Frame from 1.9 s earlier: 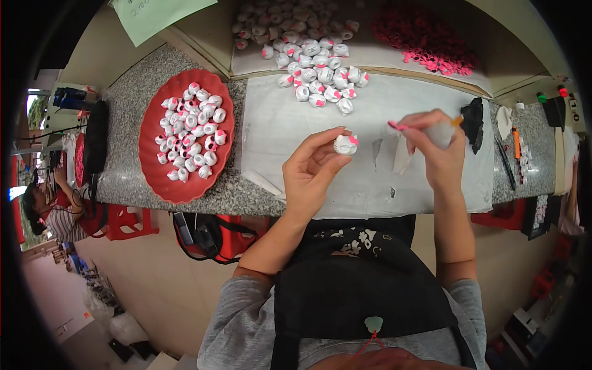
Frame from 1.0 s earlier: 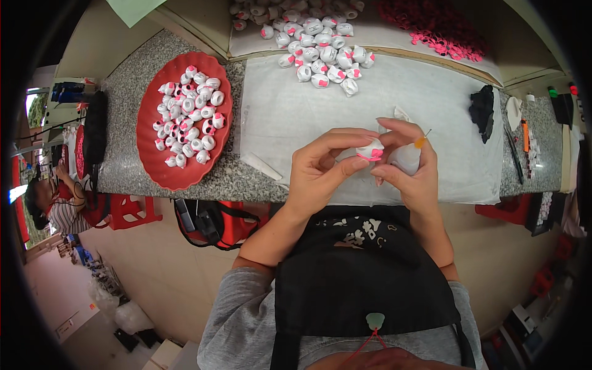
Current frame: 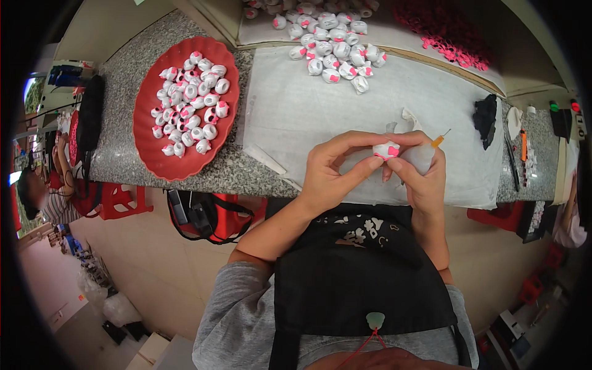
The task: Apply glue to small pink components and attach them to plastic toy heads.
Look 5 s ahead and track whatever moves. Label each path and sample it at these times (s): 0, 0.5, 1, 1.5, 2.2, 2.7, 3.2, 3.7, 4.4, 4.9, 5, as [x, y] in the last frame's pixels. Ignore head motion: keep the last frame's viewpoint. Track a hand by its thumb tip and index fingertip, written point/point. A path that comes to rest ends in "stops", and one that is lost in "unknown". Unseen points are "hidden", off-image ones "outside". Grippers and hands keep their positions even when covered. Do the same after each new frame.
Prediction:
glue bottle with orange nozzle: [420, 157] [411, 152] [431, 146] [431, 151] [398, 109] [387, 115] [422, 144] [467, 156] [439, 180] [439, 184] [436, 185]
white toy head with pink bow: [386, 150] [216, 110] hidden hidden hidden hidden hidden hidden hidden hidden hidden
white toy head with pink bow: [360, 84] [360, 84] [360, 84] [360, 84] [368, 91] [355, 102] [350, 103] [376, 125] [377, 129] stops
left hand: [378, 165]/[384, 142] [241, 119]/[220, 110] [277, 166]/[275, 158] [329, 139]/[330, 130] [327, 160]/[328, 148] [283, 192]/[282, 177] [355, 122]/[356, 99] [378, 134]/[383, 117] [379, 141]/[374, 108] stops
right hand: [390, 162]/[388, 141] [383, 152]/[386, 116] [412, 140]/[413, 118] [407, 146]/[412, 128] [382, 103]/[383, 89] [374, 123]/[379, 89] [420, 155]/[422, 130] [462, 163]/[474, 146] [417, 193]/[451, 174] [417, 191]/[455, 178] [408, 194]/[450, 180]

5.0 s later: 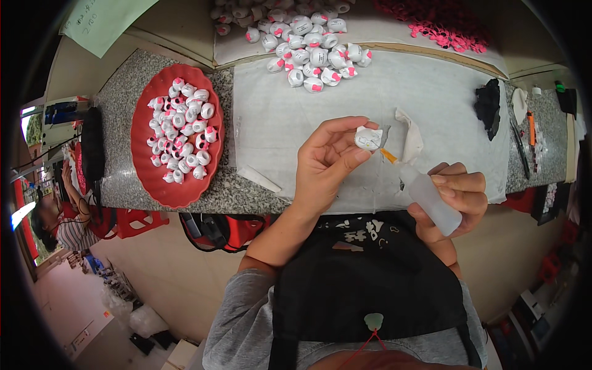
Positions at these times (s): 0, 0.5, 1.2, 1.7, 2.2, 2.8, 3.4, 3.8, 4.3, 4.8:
glue bottle with orange nozzle: [429, 198] [429, 197] [462, 138] [423, 51] [437, 148] [421, 153] [415, 163] stops
white toy head with pink bow: [368, 138] [369, 139] [357, 130] [354, 132] [364, 132] [370, 141] [378, 160] [382, 156] [383, 156] [379, 159]
small pink toy glasses: hidden hidden hidden hidden [390, 150] [373, 151] [378, 169] [378, 165] [381, 165] [382, 169]
left hand: [368, 154]/[360, 118] [370, 157]/[364, 122] [360, 146]/[352, 112] [357, 148]/[349, 115] [362, 148]/[356, 116] [371, 159]/[367, 129] [372, 173]/[376, 150] [375, 169]/[381, 147] [375, 167]/[379, 145] [372, 174]/[377, 149]
right hand: [400, 208]/[444, 193] [405, 208]/[445, 192] [443, 140]/[465, 124] [420, 54]/[422, 43] [403, 149]/[408, 145] [386, 154]/[393, 144] [382, 172]/[383, 151] [387, 168]/[387, 144] [390, 167]/[388, 143] [384, 174]/[382, 145]

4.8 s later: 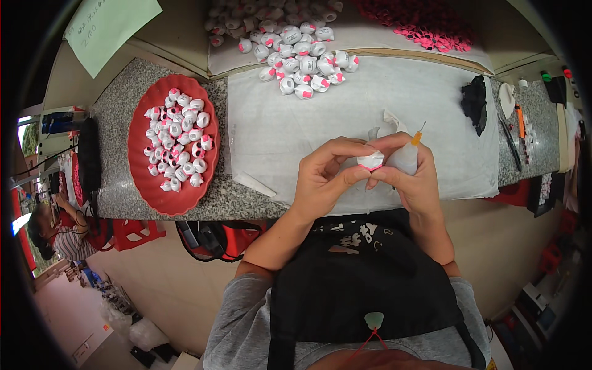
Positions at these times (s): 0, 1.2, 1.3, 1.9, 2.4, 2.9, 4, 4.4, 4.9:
glue bottle with orange nozzle: [404, 159] [546, 181] [546, 181] [532, 162] [533, 162] [539, 155] [537, 160] [517, 165] [453, 169]
white toy head with pink bow: [370, 161] [544, 171] [542, 171] hidden hidden hidden hidden hidden hidden
white toy head with pink bow: hidden hidden hidden hidden hidden hidden [326, 65] [346, 121] [348, 142]
left hand: [364, 174]/[368, 150] [326, 126]/[326, 97] [322, 121]/[323, 93] [318, 80]/[330, 60] [318, 75]/[329, 55] [319, 75]/[330, 54] [321, 71]/[326, 55] [340, 127]/[343, 105] [347, 156]/[342, 129]
right hand: [375, 174]/[372, 146] [541, 170]/[544, 170] [539, 170]/[542, 169] [526, 159]/[531, 156] [528, 158]/[532, 157] [533, 150]/[537, 149] [532, 156]/[533, 154] [516, 171]/[521, 153] [448, 180]/[464, 156]

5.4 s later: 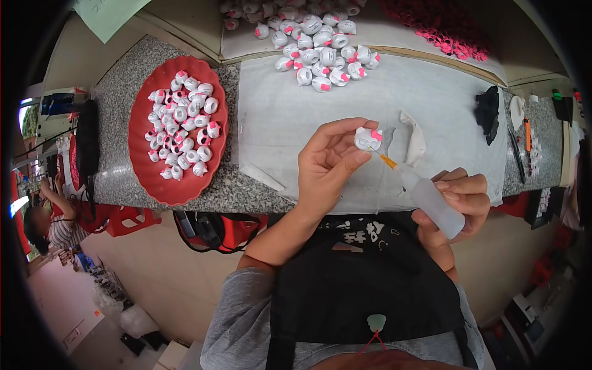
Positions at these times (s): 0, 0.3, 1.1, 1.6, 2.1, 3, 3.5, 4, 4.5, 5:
glue bottle with orange nozzle: [432, 203] [432, 205] [432, 204] [426, 205] [427, 204] [447, 27] [458, 38] [408, 144] [442, 156] [425, 150]
white toy head with pink bow: [368, 139] [370, 140] [371, 141] [373, 144] [372, 145] [361, 135] [361, 137] [376, 145] [368, 138] [379, 146]
small pink toy glasses: hidden hidden hidden hidden hidden hidden [423, 43] [385, 125] [401, 157] [380, 155]
left hand: [366, 156]/[360, 120] [370, 157]/[363, 122] [370, 158]/[364, 123] [374, 162]/[368, 129] [373, 160]/[371, 131] [363, 150]/[353, 120] [363, 153]/[355, 123] [377, 161]/[371, 127] [367, 154]/[358, 124] [375, 160]/[375, 136]
right hand: [404, 217]/[447, 196] [405, 214]/[448, 199] [406, 217]/[449, 200] [400, 214]/[442, 200] [402, 215]/[442, 200] [434, 34]/[434, 27] [430, 39]/[430, 39] [389, 134]/[385, 117] [412, 156]/[417, 152] [394, 156]/[399, 151]

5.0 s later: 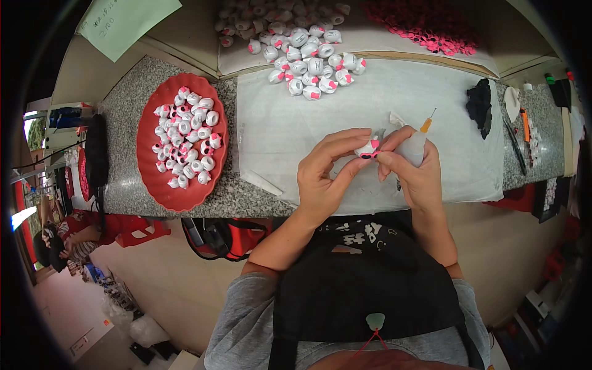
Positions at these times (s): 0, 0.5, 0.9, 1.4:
glue bottle with orange nozzle: [413, 148] [404, 163] [409, 167] [409, 174]
white toy head with pink bow: [367, 147] [371, 157] [377, 169] [377, 174]
small pink toy glasses: [369, 155] [373, 166] [376, 178] [378, 183]
left hand: [365, 161]/[362, 138] [363, 170]/[364, 145] [371, 182]/[373, 160] [370, 185]/[372, 165]
right hand: [383, 156]/[388, 151] [374, 173]/[374, 143] [378, 181]/[377, 157] [377, 186]/[378, 162]

